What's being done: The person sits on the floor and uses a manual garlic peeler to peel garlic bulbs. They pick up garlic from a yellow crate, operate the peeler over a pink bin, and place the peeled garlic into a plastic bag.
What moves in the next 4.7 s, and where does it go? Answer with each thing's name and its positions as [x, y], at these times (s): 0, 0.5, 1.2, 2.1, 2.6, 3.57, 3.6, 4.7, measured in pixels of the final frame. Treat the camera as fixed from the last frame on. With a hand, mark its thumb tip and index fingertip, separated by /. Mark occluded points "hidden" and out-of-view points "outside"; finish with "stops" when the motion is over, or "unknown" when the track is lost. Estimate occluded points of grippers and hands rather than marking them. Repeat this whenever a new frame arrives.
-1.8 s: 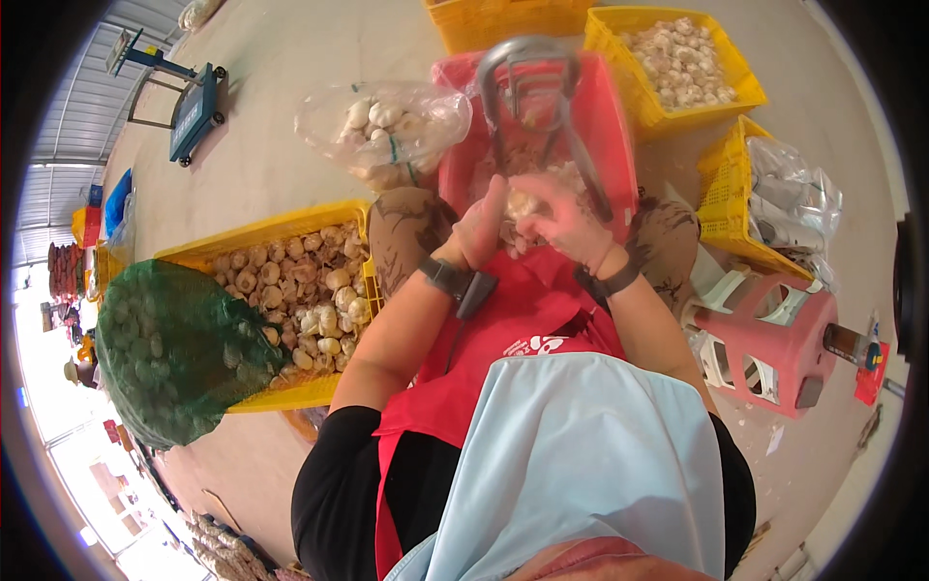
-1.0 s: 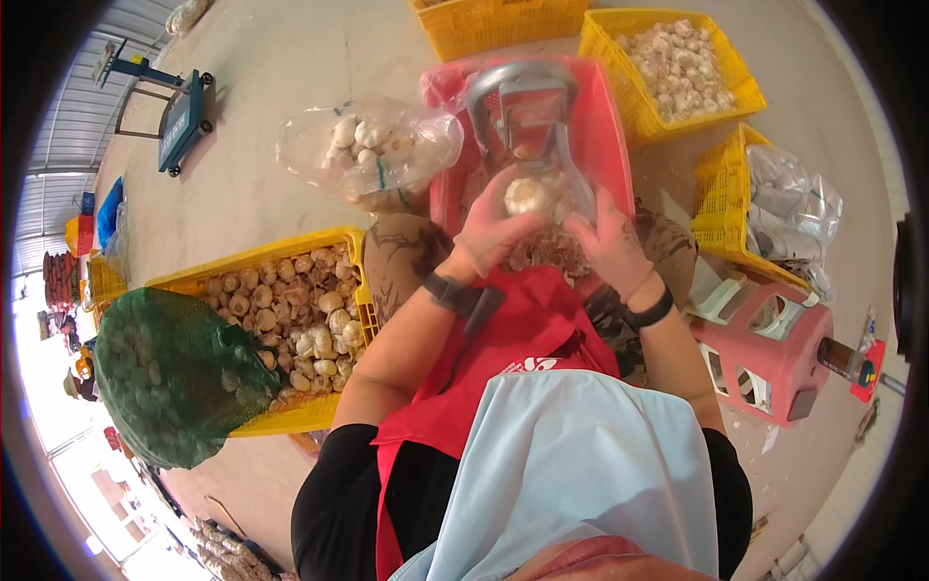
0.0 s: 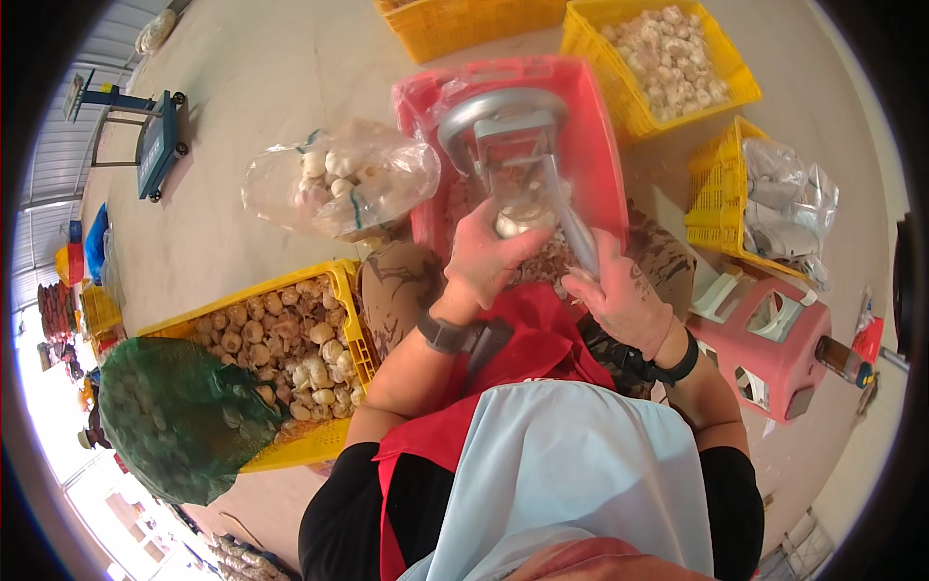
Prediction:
white garlic bulb: [521, 221] [518, 219] [508, 289] [513, 259] [490, 259] hidden hidden hidden
left hand: [547, 231]/[535, 205] [542, 233]/[523, 194] [513, 298]/[506, 271] [510, 281]/[501, 236] [469, 259]/[498, 252] [274, 234]/[269, 219] [270, 254]/[266, 240] [349, 361]/[340, 338]
right hand: [569, 279]/[582, 235] [555, 247]/[568, 212] [519, 272]/[519, 272] [526, 246]/[502, 238] [519, 262]/[501, 242] [520, 262]/[509, 248] [522, 263]/[510, 247] [609, 319]/[586, 341]

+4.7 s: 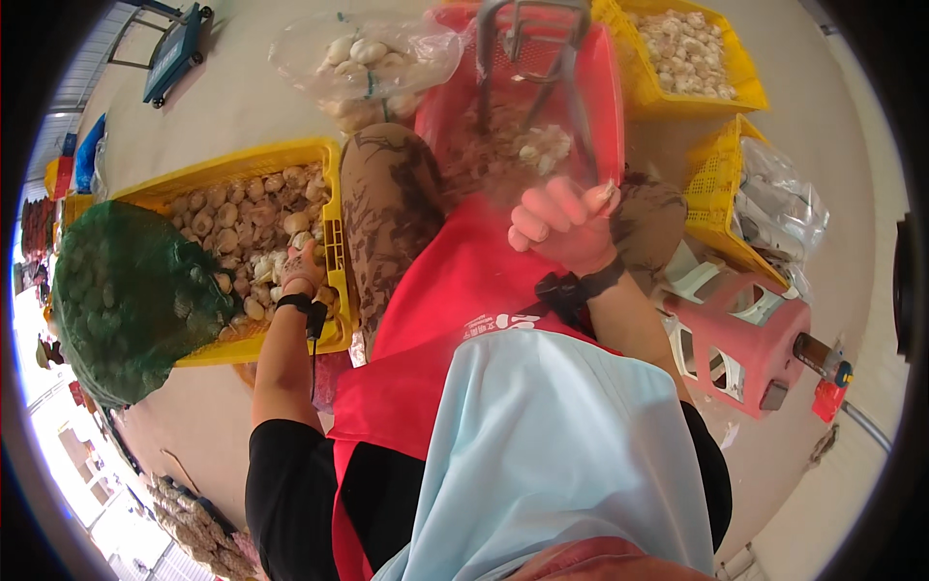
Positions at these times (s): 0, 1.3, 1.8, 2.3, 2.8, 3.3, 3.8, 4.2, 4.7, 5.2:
metal lever garlic peeler: [534, 65] [534, 65] [534, 65] [534, 65] [531, 52] [538, 46] [538, 51] [524, 62] stops
white garlic bulb: [302, 243] [287, 246] [454, 169] [511, 159] [518, 133] [531, 105] [529, 109] [523, 121] [507, 163] [494, 180]
left hand: [316, 268]/[313, 243] [294, 255]/[285, 235] [460, 198]/[443, 127] [508, 190]/[516, 119] [532, 163]/[526, 115] [544, 120]/[550, 94] [526, 109]/[545, 105] [509, 98]/[528, 117] [516, 185]/[519, 140] [492, 184]/[489, 185]
right hand: [609, 190]/[581, 223] [638, 145]/[652, 140] [467, 217]/[461, 139] [546, 146]/[500, 180] [563, 137]/[586, 102] [572, 163]/[584, 135] [571, 166]/[583, 135] [550, 148]/[566, 122] [501, 164]/[511, 138] [514, 151]/[507, 143]

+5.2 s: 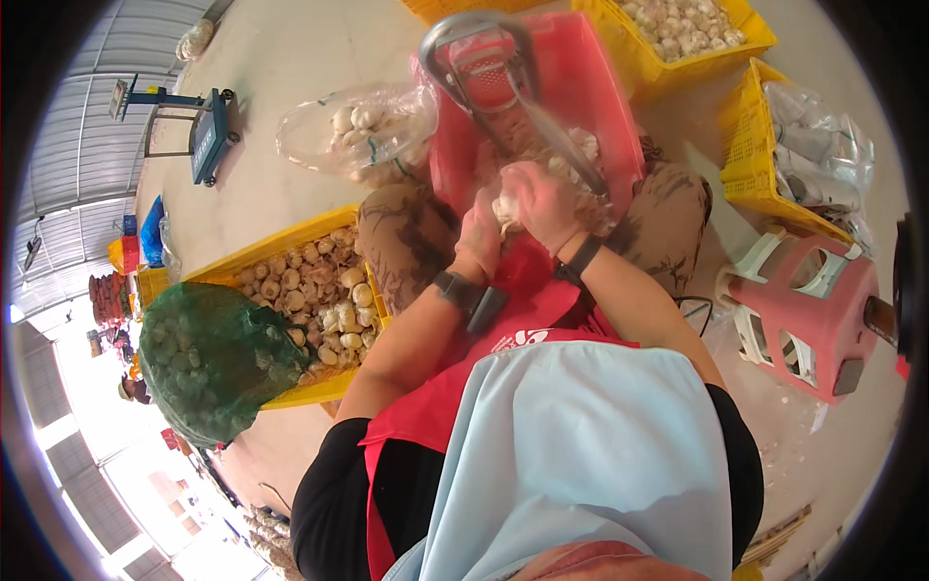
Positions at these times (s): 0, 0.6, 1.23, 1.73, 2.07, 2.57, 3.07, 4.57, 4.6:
white garlic bulb: [507, 209] [508, 215] [508, 216] [517, 216] [510, 213] [515, 208] [511, 215] [510, 136] [511, 135]
left hand: [508, 212]/[507, 213] [527, 220]/[514, 183] [526, 228]/[504, 183] [520, 222]/[514, 187] [523, 223]/[513, 191] [526, 215]/[535, 196] [506, 203]/[506, 193] [505, 147]/[521, 142] [504, 146]/[521, 140]
right hand: [515, 178]/[507, 171] [513, 182]/[507, 176] [510, 187]/[509, 184] [515, 176]/[511, 177] [511, 180]/[508, 179] [525, 174]/[518, 173] [514, 175]/[514, 178] [572, 185]/[576, 144] [573, 186]/[575, 144]

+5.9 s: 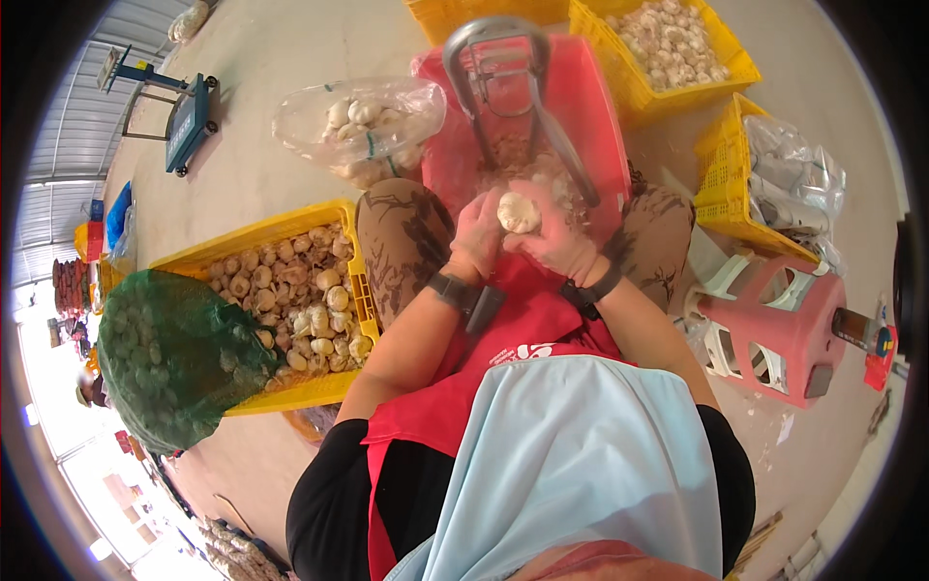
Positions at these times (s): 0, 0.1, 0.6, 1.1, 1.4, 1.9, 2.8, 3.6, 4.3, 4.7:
left hand: [494, 185]/[515, 195] [499, 191]/[514, 193] [509, 203]/[511, 204] [506, 200]/[522, 196] [511, 212]/[526, 196] [509, 205]/[525, 192] [514, 227]/[526, 188] [507, 207]/[523, 202] [515, 209]/[513, 200] [520, 202]/[533, 183]
right hand: [511, 241]/[513, 185] [514, 231]/[523, 178] [514, 237]/[514, 200] [520, 238]/[512, 189] [514, 247]/[516, 182] [508, 238]/[521, 172] [518, 235]/[526, 171] [529, 209]/[520, 187] [527, 221]/[513, 197] [528, 220]/[521, 185]

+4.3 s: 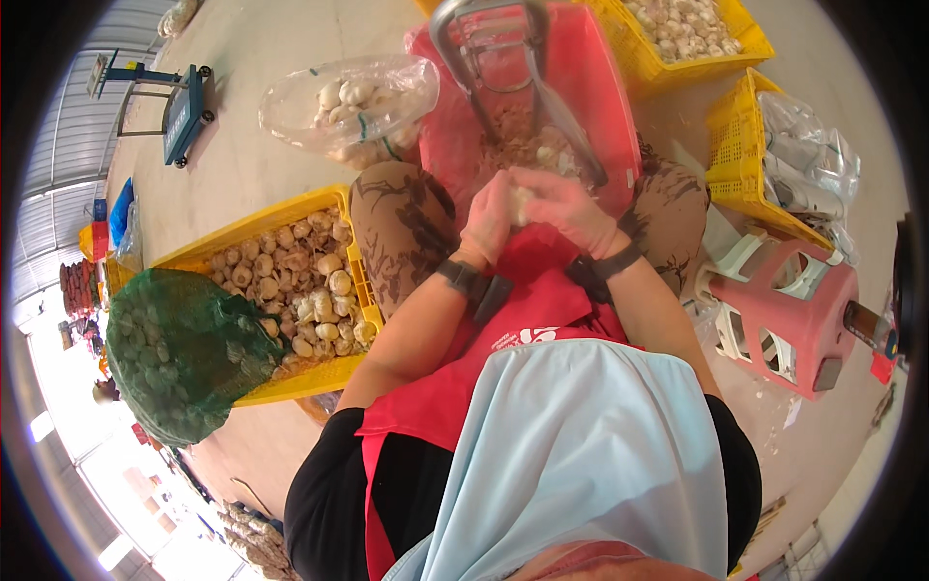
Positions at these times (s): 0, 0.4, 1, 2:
white garlic bulb: [520, 205] [532, 185] [530, 185] hidden
left hand: [517, 188]/[515, 178] [521, 182]/[535, 161] [540, 207]/[529, 164] [404, 150]/[407, 138]
right hand: [529, 201]/[513, 175] [530, 200]/[522, 163] [551, 177]/[529, 194] [567, 166]/[536, 206]

